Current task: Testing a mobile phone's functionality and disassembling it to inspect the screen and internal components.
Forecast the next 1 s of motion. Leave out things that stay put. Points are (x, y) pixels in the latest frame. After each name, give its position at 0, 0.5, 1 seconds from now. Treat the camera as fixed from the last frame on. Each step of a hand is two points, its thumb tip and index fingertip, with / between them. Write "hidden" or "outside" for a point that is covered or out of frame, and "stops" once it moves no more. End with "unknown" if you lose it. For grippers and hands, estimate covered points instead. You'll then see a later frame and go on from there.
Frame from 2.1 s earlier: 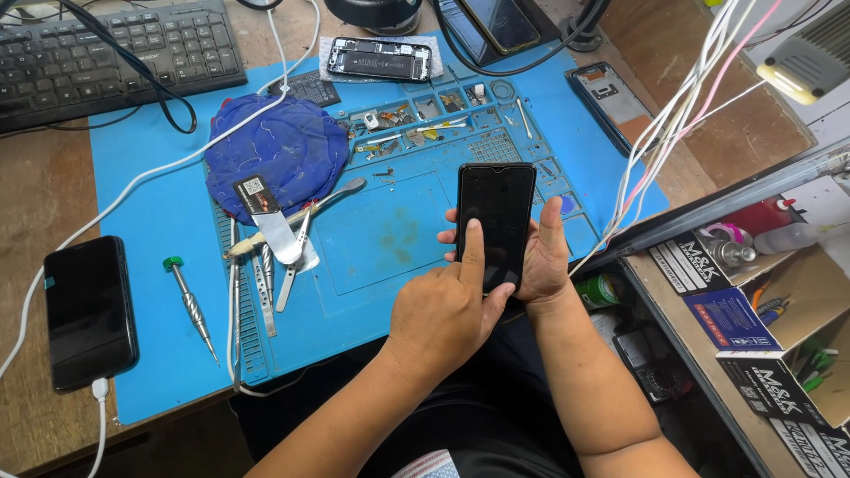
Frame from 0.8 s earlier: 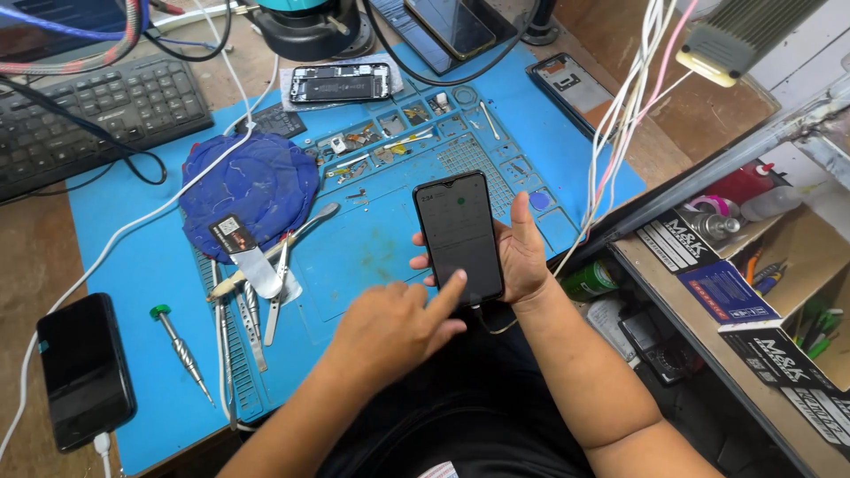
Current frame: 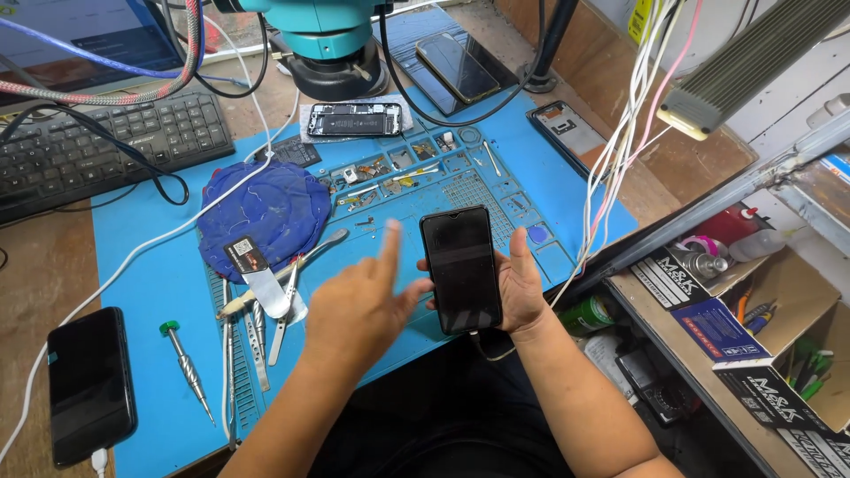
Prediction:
left hand: (429, 284)/(398, 223) (479, 382)/(473, 337) (439, 332)/(435, 297)
right hand: (521, 228)/(447, 238) (520, 228)/(433, 238) (500, 246)/(441, 230)

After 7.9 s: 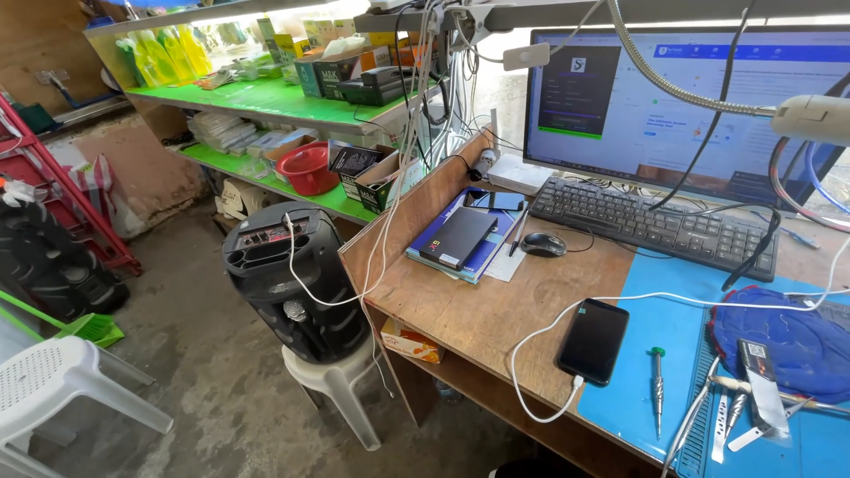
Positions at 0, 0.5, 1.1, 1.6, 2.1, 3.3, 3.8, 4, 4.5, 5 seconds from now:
black iPhone with green sticker: (592, 340) (592, 340) (592, 340) (592, 340) (592, 340) (549, 337) (553, 341) stops
white charging cable: (624, 297) (624, 297) (624, 297) (624, 297) (624, 297) (564, 286) (563, 292) stops

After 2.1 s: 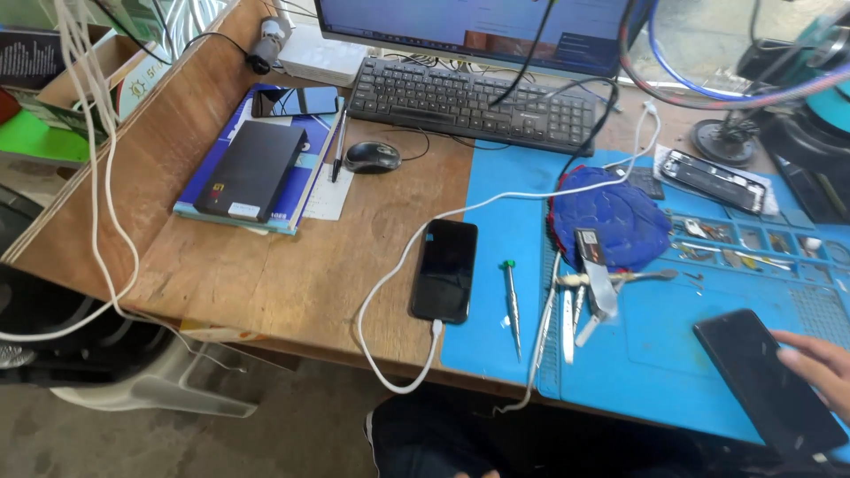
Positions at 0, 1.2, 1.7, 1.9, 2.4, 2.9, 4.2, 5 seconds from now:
black iPhone with green sticker: (444, 271) (402, 277) (407, 275) (407, 278) (406, 277) (408, 276) (403, 285) (393, 265)
white charging cable: (452, 212) (411, 221) (414, 225) (412, 226) (407, 225) (413, 224) (427, 225) (462, 219)
right hand: (778, 351)/(767, 331) (440, 281)/(445, 243) (448, 253)/(450, 234) (448, 254)/(450, 235) (450, 253)/(449, 236) (451, 249)/(450, 235) (481, 265)/(481, 229) (433, 271)/(432, 235)

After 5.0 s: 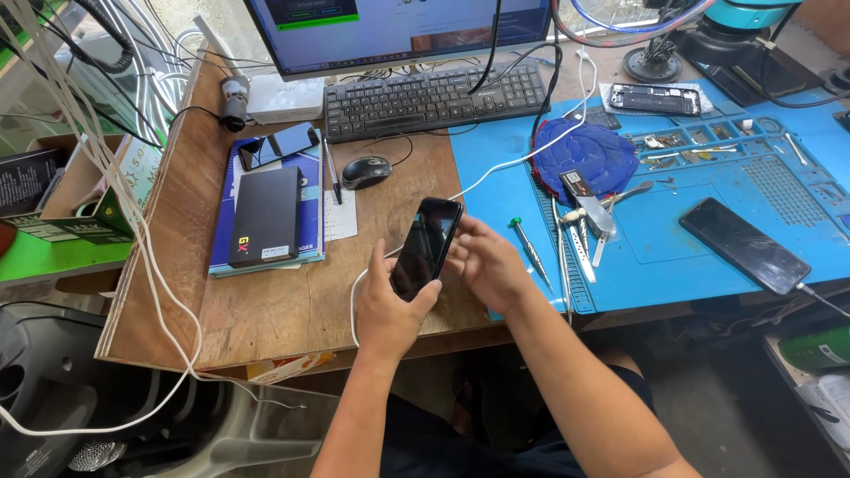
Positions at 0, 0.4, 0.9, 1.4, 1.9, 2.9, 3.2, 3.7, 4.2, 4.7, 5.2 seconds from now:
black iPhone with green sticker: (426, 248) (432, 253) (433, 256) (436, 257) (439, 256) (422, 291) (395, 278) (394, 277) (389, 274) stops
left hand: (440, 289)/(379, 242) (444, 300)/(387, 243) (462, 299)/(406, 252) (406, 313)/(407, 281) (403, 311)/(408, 284) (393, 328)/(378, 301) (379, 311)/(369, 272) (376, 307)/(369, 270) (369, 305)/(364, 268) (373, 304)/(367, 253) (364, 300)/(362, 253)
right hand: (462, 240)/(449, 213) (460, 246)/(448, 230) (461, 236)/(441, 226) (464, 240)/(446, 226) (468, 241)/(450, 229) (398, 263)/(394, 263) (365, 251)/(370, 259) (420, 300)/(396, 247) (414, 294)/(391, 243) (415, 292)/(389, 246) (409, 282)/(397, 248)

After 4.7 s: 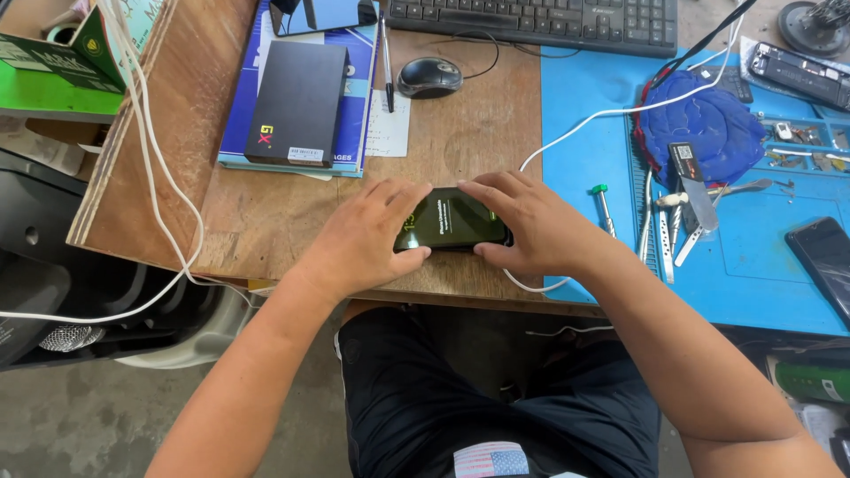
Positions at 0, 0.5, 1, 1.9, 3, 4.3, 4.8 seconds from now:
left hand: (424, 253)/(429, 189) (415, 246)/(423, 186) (402, 252)/(388, 252) (412, 241)/(404, 232) (490, 249)/(472, 229) (477, 255)/(453, 222) (488, 252)/(453, 216)
right hand: (478, 251)/(460, 187) (477, 238)/(469, 191) (477, 238)/(470, 191) (485, 205)/(475, 195) (487, 176)/(478, 171) stops

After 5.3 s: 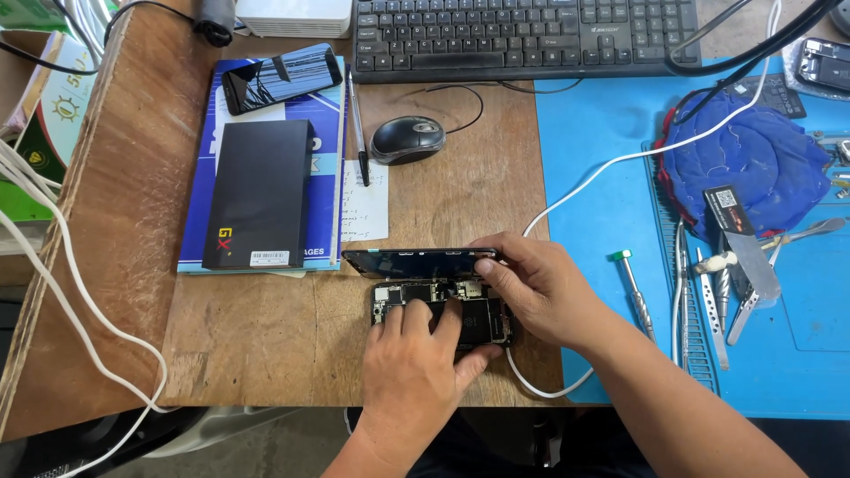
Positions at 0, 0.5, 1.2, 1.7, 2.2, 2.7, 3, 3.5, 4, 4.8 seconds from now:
black iPhone with green sticker: (438, 304) (439, 304) (444, 299) (438, 303) (438, 301) (442, 301) (443, 297) (444, 308) (447, 311) (438, 282)
left hand: (496, 350)/(450, 307) (495, 349)/(458, 305) (499, 347)/(464, 297) (464, 367)/(427, 339) (435, 337)/(401, 307) (402, 326)/(386, 292) (356, 290)/(342, 244) (361, 312)/(369, 286) (375, 347)/(380, 318) (365, 338)/(331, 278)
right hand: (482, 263)/(467, 254) (482, 260)/(465, 250) (488, 254)/(473, 247) (488, 256)/(475, 246) (491, 251)/(479, 248) (490, 254)/(476, 248) (497, 252)/(479, 245) (527, 305)/(494, 286) (531, 345)/(497, 301) (454, 337)/(470, 244)

